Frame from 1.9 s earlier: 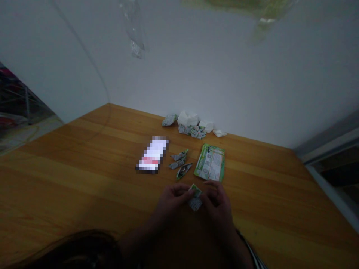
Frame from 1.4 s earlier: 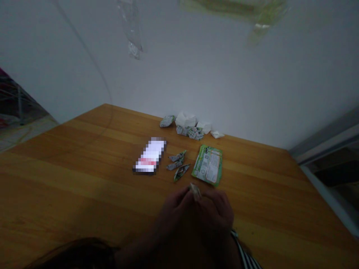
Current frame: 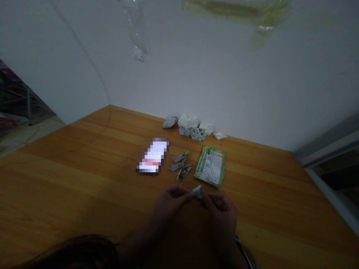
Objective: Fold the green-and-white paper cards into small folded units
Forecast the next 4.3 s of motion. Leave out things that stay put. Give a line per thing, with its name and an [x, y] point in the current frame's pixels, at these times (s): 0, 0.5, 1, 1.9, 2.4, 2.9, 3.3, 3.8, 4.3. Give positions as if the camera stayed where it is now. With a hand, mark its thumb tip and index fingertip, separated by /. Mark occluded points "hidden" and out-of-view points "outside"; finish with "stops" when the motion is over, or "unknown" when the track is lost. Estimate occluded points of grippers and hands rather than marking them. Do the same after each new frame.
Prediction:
folded green-and-white paper unit: [198, 192] [200, 200] [199, 199] [191, 194] [194, 200] [192, 198] [190, 196] [191, 201] [194, 194]
left hand: [196, 194]/[191, 195] [198, 205]/[205, 196] [198, 211]/[204, 200] [196, 195]/[196, 186] [194, 195]/[198, 201] [194, 201]/[200, 204] [185, 183]/[191, 189] [187, 189]/[194, 192] [189, 187]/[192, 192]
right hand: [204, 195]/[206, 199] [203, 200]/[203, 196] [199, 204]/[196, 189] [201, 203]/[199, 186] [198, 199]/[196, 198] [198, 201]/[197, 199] [201, 198]/[199, 198] [195, 210]/[192, 197] [199, 201]/[197, 200]

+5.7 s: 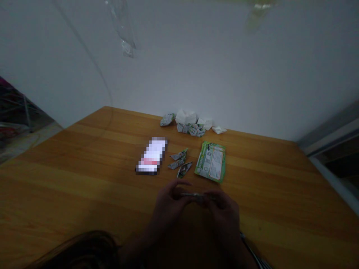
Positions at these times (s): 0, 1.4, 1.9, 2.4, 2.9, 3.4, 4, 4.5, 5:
folded green-and-white paper unit: [194, 197] hidden [179, 168] [179, 167] [179, 169] [177, 169] stops
green-and-white printed paper card: [211, 162] [211, 162] [211, 162] [212, 163] [211, 164] [186, 194] [195, 186] [196, 191] [196, 191]
right hand: [204, 197]/[204, 194] [210, 184]/[207, 174] [207, 179]/[206, 169] [210, 177]/[205, 172] [212, 177]/[208, 176] [195, 216]/[180, 215] [206, 190]/[205, 198] [207, 191]/[211, 202] [207, 192]/[210, 202]

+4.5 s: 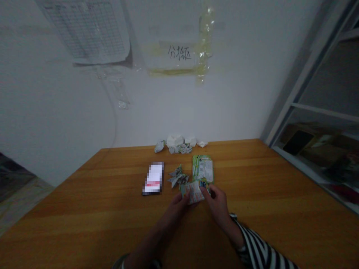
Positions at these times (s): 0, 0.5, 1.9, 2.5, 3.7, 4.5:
green-and-white printed paper card: [195, 192] [194, 192] [192, 190] [192, 190] [189, 187] [194, 191]
left hand: [192, 192]/[197, 191] [191, 191]/[197, 191] [185, 186]/[192, 189] [187, 187]/[193, 190] [185, 187]/[185, 184] [190, 198]/[191, 194]
right hand: [202, 189]/[208, 198] [202, 189]/[207, 198] [199, 191]/[198, 193] [197, 196]/[192, 196] [190, 204]/[190, 187] [201, 194]/[199, 193]

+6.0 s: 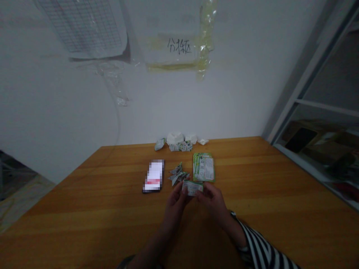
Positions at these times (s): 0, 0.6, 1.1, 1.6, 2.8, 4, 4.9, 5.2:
green-and-white printed paper card: [193, 188] [195, 186] [196, 186] [195, 189] [194, 199] [196, 196] [193, 194] [192, 195]
left hand: [188, 189]/[188, 180] [193, 192]/[189, 197] [189, 188]/[188, 186] [192, 190]/[195, 190] unknown
right hand: [197, 193]/[199, 196] [199, 187]/[204, 198] [201, 186]/[206, 196] [199, 189]/[206, 198] [198, 192]/[196, 198] [199, 187]/[197, 193] [200, 187]/[199, 195] [200, 187]/[196, 193]

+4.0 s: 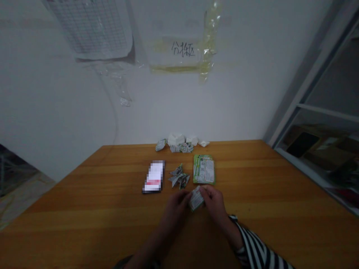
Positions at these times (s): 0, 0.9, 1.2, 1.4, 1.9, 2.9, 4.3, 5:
green-and-white printed paper card: [196, 198] [192, 197] [192, 197] [193, 200] [193, 209] [195, 208] [194, 201] [194, 199]
left hand: [192, 195]/[194, 200] [189, 192]/[188, 189] [189, 192]/[188, 188] [190, 194]/[190, 192] [193, 201]/[192, 199] [193, 202]/[193, 200] [195, 197]/[195, 196] [192, 195]/[193, 195]
right hand: [199, 189]/[197, 195] [200, 189]/[199, 197] [200, 189]/[196, 195] [198, 198]/[190, 190] [200, 211]/[195, 208] [199, 209]/[197, 206] [197, 195]/[196, 200] [196, 193]/[192, 193]

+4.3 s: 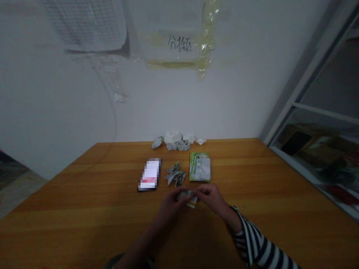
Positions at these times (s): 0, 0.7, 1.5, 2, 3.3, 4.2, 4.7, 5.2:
green-and-white printed paper card: [190, 198] [190, 196] [190, 199] [190, 196] [185, 194] [190, 191] [190, 190] [194, 191]
left hand: [190, 195]/[191, 193] [188, 193]/[189, 193] [189, 192]/[188, 189] [186, 193]/[186, 195] [180, 183]/[187, 188] [190, 194]/[194, 186] [184, 188]/[186, 180] unknown
right hand: [193, 193]/[192, 197] [192, 191]/[188, 191] [193, 191]/[191, 197] [188, 196]/[187, 202] [190, 197]/[186, 199] [191, 192]/[189, 197] [189, 192]/[194, 181] [191, 189]/[194, 180]

